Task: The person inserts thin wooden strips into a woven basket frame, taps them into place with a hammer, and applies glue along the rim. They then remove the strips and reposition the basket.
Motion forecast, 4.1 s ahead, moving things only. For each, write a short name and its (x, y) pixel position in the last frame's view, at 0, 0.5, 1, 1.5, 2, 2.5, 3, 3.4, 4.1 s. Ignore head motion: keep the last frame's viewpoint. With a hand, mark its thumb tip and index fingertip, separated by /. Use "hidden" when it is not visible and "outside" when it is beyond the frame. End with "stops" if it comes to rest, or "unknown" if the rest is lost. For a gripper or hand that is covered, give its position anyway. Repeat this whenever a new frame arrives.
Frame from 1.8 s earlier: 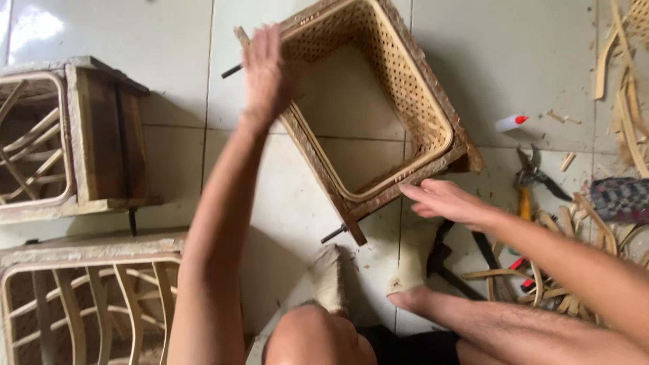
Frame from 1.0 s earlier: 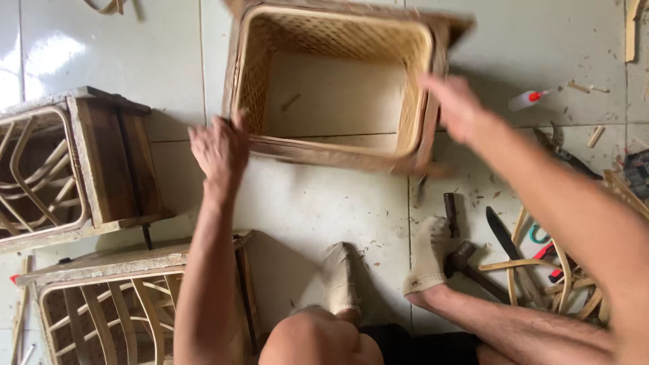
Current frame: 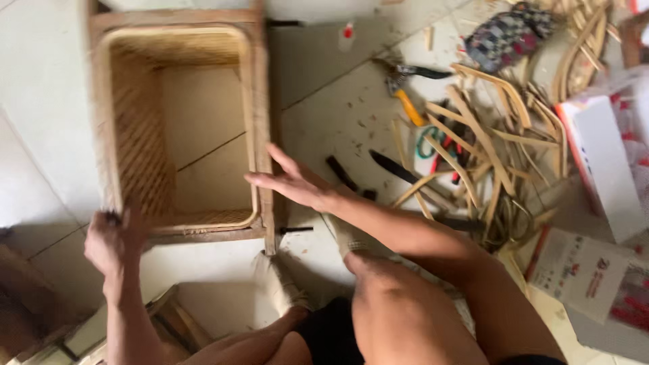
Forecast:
wooden mold frame with woven basket: (180, 127) (179, 126) (181, 135) (173, 146) (179, 157) (195, 161) (196, 167) (200, 167) (206, 157)
dark metal socket wrench: (342, 173) (342, 173) (337, 168) (361, 150) (340, 173) (333, 181) (336, 178) (334, 200) hidden
left hand: (130, 200)/(123, 221) (221, 248)/(179, 223) (244, 234)/(219, 229) (248, 245)/(220, 236) (216, 264)/(152, 258) (219, 277)/(217, 280) (219, 275)/(214, 279) (216, 278)/(212, 286) (222, 278)/(220, 279)
right hand: (252, 181)/(264, 145) (366, 104)/(364, 92) (339, 181)/(347, 169) (367, 162)/(364, 160) (348, 174)/(342, 174) (341, 173)/(337, 173) (348, 168)/(342, 171) (340, 210)/(352, 208) (346, 193)/(360, 185)

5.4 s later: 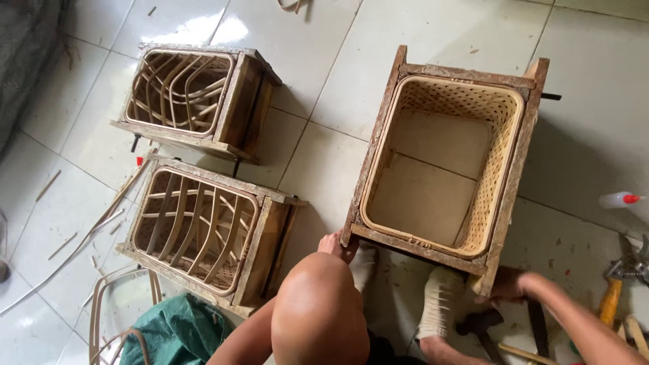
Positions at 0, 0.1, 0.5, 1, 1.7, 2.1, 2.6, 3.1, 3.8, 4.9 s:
wooden mold frame with woven basket: (443, 165) (446, 167) (450, 169) (440, 164) (432, 160) (452, 175) (435, 154) (431, 161) (430, 161) (414, 184)
dark metal socket wrench: hidden hidden hidden hidden (494, 276) (511, 292) (555, 269) (508, 220) (589, 114) (546, 121)
left hand: (350, 245)/(344, 238) (349, 245)/(344, 238) (345, 245)/(339, 237) (349, 247)/(344, 236) (352, 246)/(349, 233) (349, 243)/(345, 228) (350, 229)/(343, 220) (343, 223)/(339, 219) (413, 38)/(387, 47) (408, 67)/(409, 70)
right hand: (479, 296)/(492, 300) (478, 290)/(486, 290) (487, 283)/(495, 288) (474, 285)/(488, 280) (510, 294)/(503, 295) (528, 308)/(521, 309) (547, 259)/(534, 255) (501, 211)/(500, 229) (580, 123)/(580, 111) (536, 130)/(537, 137)

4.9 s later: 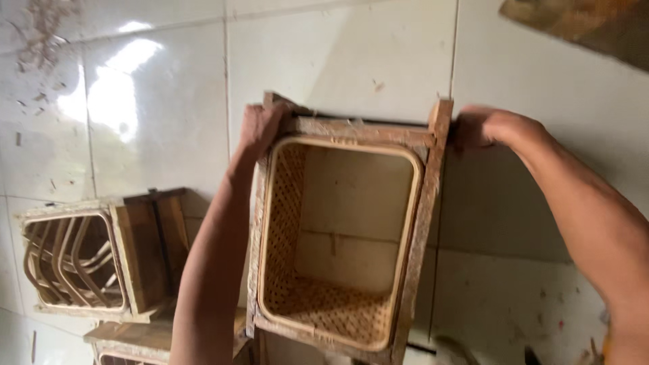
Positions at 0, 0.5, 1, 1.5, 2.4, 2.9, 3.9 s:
wooden mold frame with woven basket: (340, 238) (335, 233) (332, 238) (331, 233) (340, 231) (342, 230) (319, 239)
dark metal socket wrench: (456, 132) (451, 128) (444, 130) (468, 121) (508, 161) (443, 128) (490, 208)
left hand: (284, 109)/(289, 109) (283, 111)/(292, 106) (275, 110)/(285, 108) (274, 97)/(284, 103) (282, 106)/(281, 122) (280, 104)/(281, 122) (268, 132)/(244, 113)
right hand: (452, 138)/(456, 146) (446, 136)/(455, 143) (439, 146)/(446, 147) (473, 145)/(466, 136) (525, 160)/(514, 143) (458, 134)/(438, 119) (355, 317)/(391, 270)

